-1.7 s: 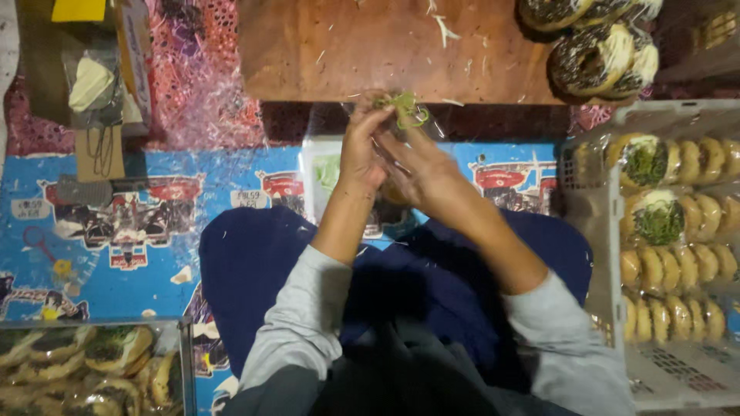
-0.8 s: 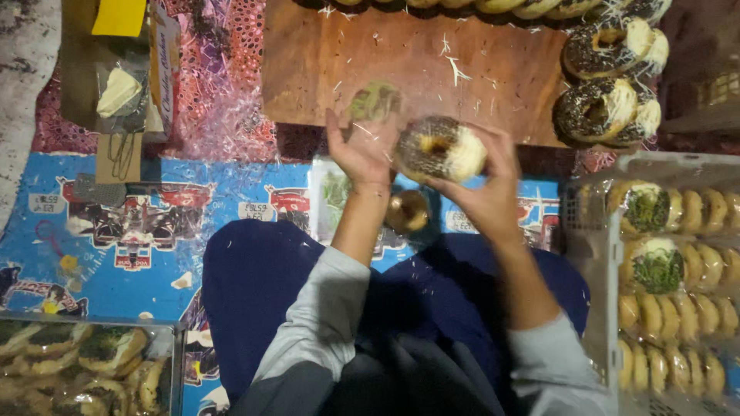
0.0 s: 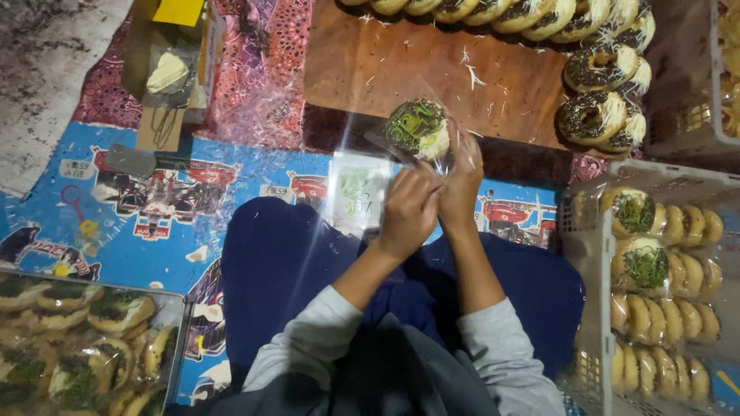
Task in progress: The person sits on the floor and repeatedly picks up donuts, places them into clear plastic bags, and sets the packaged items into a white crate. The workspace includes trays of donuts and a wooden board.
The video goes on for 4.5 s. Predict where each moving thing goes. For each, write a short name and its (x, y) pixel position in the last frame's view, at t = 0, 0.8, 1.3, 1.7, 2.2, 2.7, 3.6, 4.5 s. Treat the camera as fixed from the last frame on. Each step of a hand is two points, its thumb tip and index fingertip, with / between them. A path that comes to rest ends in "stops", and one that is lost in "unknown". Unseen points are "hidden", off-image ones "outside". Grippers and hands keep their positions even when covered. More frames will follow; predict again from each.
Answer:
chocolate and cream donut: (417, 131) (267, 284) (266, 264) (282, 274) (285, 257) (426, 203) (473, 229) hidden
clear bag with green logo: (416, 127) (272, 274) (274, 253) (287, 272) (289, 256) (425, 205) (471, 230) hidden
bagged donut with green logo: (418, 209) (418, 209) (418, 209) (418, 209) (418, 209) (436, 210) (476, 212) (699, 221)
left hand: (441, 189)/(442, 176) (262, 251)/(268, 242) (261, 264)/(259, 250) (237, 248)/(266, 242) (261, 267)/(265, 280) (397, 198)/(387, 199) (449, 249)/(475, 229) (374, 186)/(383, 177)
right hand: (427, 157)/(453, 116) (273, 262)/(260, 248) (328, 273)/(322, 234) (313, 244)/(304, 245) (324, 252)/(334, 261) (434, 192)/(437, 191) (529, 220)/(488, 208) (607, 193)/(634, 160)

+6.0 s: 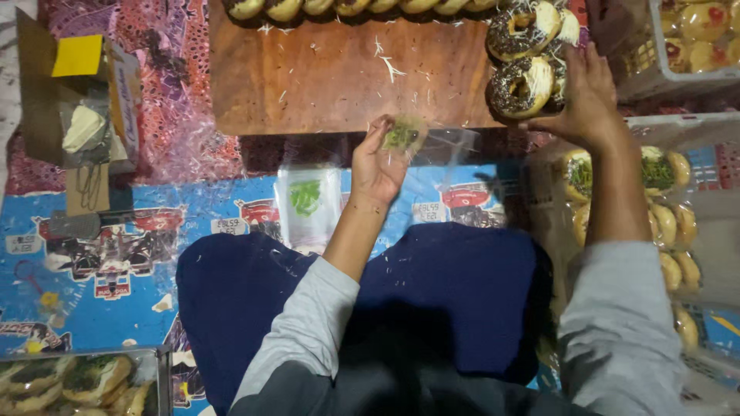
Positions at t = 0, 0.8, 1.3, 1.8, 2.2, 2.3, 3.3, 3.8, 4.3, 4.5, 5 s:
chocolate and cream donut: (520, 88) (432, 181) (413, 217) (380, 194) (379, 174) (377, 173) (220, 338) (219, 334) (217, 322) (214, 315) (207, 300)
clear bag with green logo: (410, 141) (363, 136) (361, 163) (357, 171) (371, 175) (370, 176) (206, 331) (206, 329) (209, 320) (207, 314) (201, 298)
left hand: (382, 126)/(386, 120) (334, 122)/(348, 117) (329, 134)/(354, 134) (314, 159)/(356, 132) (404, 231)/(365, 202) (401, 227)/(387, 206) (217, 293)/(224, 284) (223, 299)/(227, 288) (209, 310)/(216, 296) (224, 305)/(225, 292) (206, 318)/(197, 304)
right hand: (522, 131)/(561, 51) (413, 207)/(449, 149) (408, 235)/(430, 185) (379, 223)/(411, 175) (377, 194)/(411, 150) (373, 194)/(406, 153) (219, 314)/(202, 304) (249, 294)/(224, 278) (305, 251)/(295, 232) (257, 303)/(234, 285) (277, 302)/(270, 260)

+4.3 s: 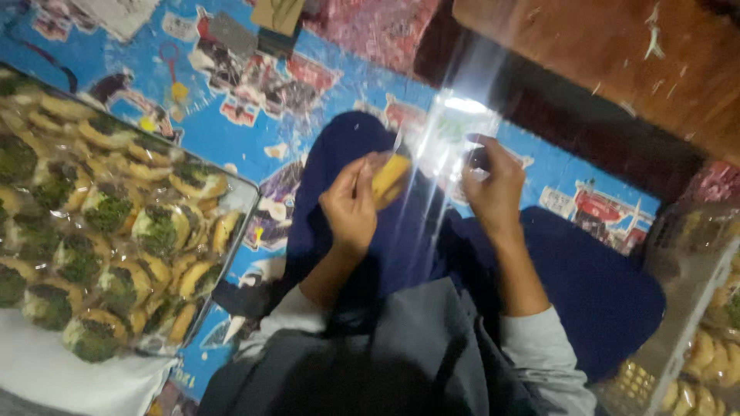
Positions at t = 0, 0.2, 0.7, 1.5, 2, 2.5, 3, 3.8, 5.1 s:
chocolate and cream donut: (390, 177) (388, 170) (384, 152) (373, 170) (517, 145) (539, 168) stops
clear bag with green logo: (391, 171) (389, 164) (384, 147) (373, 170) (515, 147) (539, 168) stops
clear bag with green logo: hidden hidden hidden hidden hidden hidden hidden (468, 141) (588, 74)
stack of clear printed bags: (458, 133) (458, 133) (458, 133) (458, 133) (471, 125) (459, 128) (468, 113) (460, 145) (468, 129)
left hand: (369, 164)/(377, 154) (379, 167)/(382, 156) (383, 168)/(375, 150) (337, 164)/(338, 175) (464, 112)/(453, 92) (432, 121)/(430, 110) (438, 79)/(436, 64) (463, 121)/(471, 118) (571, 59)/(575, 44)
right hand: (468, 156)/(472, 131) (403, 181)/(402, 152) (409, 191)/(415, 149) (406, 162)/(409, 170) (538, 131)/(529, 139) (512, 132)/(520, 107) (475, 136)/(481, 138) (500, 122)/(523, 106) (700, 115)/(729, 93)

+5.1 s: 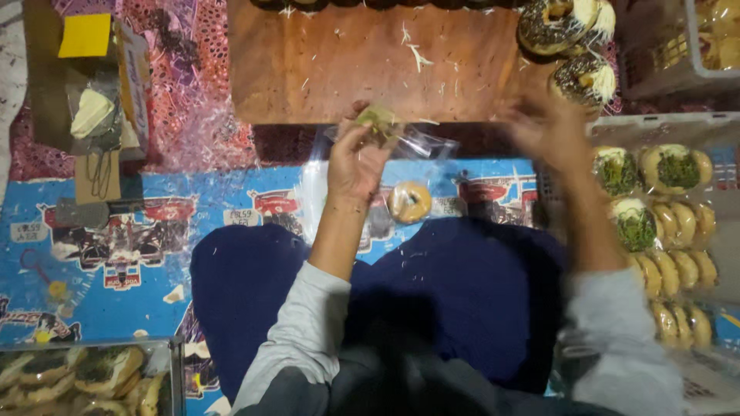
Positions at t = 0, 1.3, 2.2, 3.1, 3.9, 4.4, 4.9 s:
chocolate and cream donut: (555, 23) (369, 150) (300, 212) (224, 346) (203, 346) (269, 329) (275, 329)
clear bag with green logo: (387, 131) (355, 122) (299, 197) (242, 313) (224, 317) (280, 316) (284, 316)
left hand: (365, 127)/(363, 112) (355, 154)/(379, 131) (283, 213)/(315, 180) (213, 304)/(218, 297) (209, 327)/(213, 311) (227, 295)/(247, 277) (247, 299)/(256, 296)
right hand: (494, 124)/(504, 98) (376, 188)/(394, 142) (325, 223)/(332, 185) (237, 317)/(238, 309) (309, 277)/(304, 248) (283, 277)/(274, 268) (299, 274)/(291, 278)

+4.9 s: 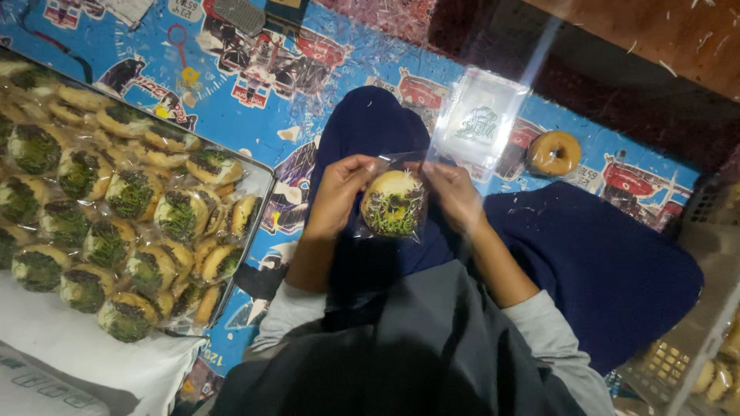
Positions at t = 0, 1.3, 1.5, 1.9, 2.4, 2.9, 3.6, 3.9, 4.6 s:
chocolate and cream donut: (394, 203) (404, 134) (397, 133) (390, 158) (543, 142) hidden hidden hidden (561, 163)
clear bag with green logo: (393, 200) (403, 131) (397, 132) (390, 158) (540, 144) hidden hidden hidden (559, 164)
clear bag with green logo: hidden hidden hidden hidden hidden hidden (535, 88) (612, 58) (630, 77)
left hand: (370, 167)/(378, 168) (374, 134)/(375, 125) (359, 115)/(363, 115) (352, 143)/(351, 161) (487, 113)/(491, 111) (472, 106)/(483, 94) (521, 64)/(524, 29) (577, 105)/(598, 86) (620, 42)/(642, 39)
right hand: (427, 167)/(410, 170) (438, 99)/(431, 135) (434, 91)/(429, 123) (425, 145)/(426, 150) (551, 134)/(555, 125) (563, 114)/(566, 109) (570, 84)/(596, 61) (588, 106)/(608, 70) outside

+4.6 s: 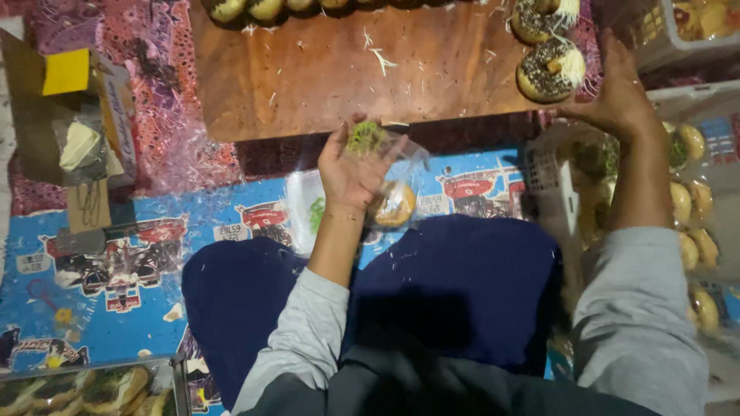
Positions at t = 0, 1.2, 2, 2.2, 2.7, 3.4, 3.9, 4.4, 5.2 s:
chocolate and cream donut: (392, 203) (392, 203) (392, 203) (392, 203) (392, 203) (392, 203) (392, 203) (392, 203) (379, 194)
clear bag with green logo: (392, 203) (392, 203) (392, 203) (392, 203) (392, 203) (392, 203) (392, 203) (392, 203) (379, 193)
chocolate and cream donut: (550, 72) (362, 178) (354, 159) (315, 211) (237, 359) (244, 316) (253, 332) (268, 268) (400, 202)
clear bag with green logo: (372, 144) (349, 158) (346, 163) (308, 210) (241, 343) (240, 305) (254, 325) (270, 269) (399, 203)
left hand: (345, 127)/(358, 117) (299, 156)/(314, 133) (384, 253)/(377, 230) (347, 274)/(337, 245) (212, 319)/(219, 311) (220, 355)/(210, 344) (209, 324)/(223, 321) (247, 301)/(252, 303) (387, 210)/(376, 190)
right hand: (548, 117)/(602, 29) (359, 219)/(389, 176) (364, 190)/(390, 146) (340, 233)/(339, 188) (234, 336)/(236, 328) (290, 327)/(279, 288) (265, 289)/(260, 295) (324, 256)/(331, 236) (430, 185)/(432, 185)

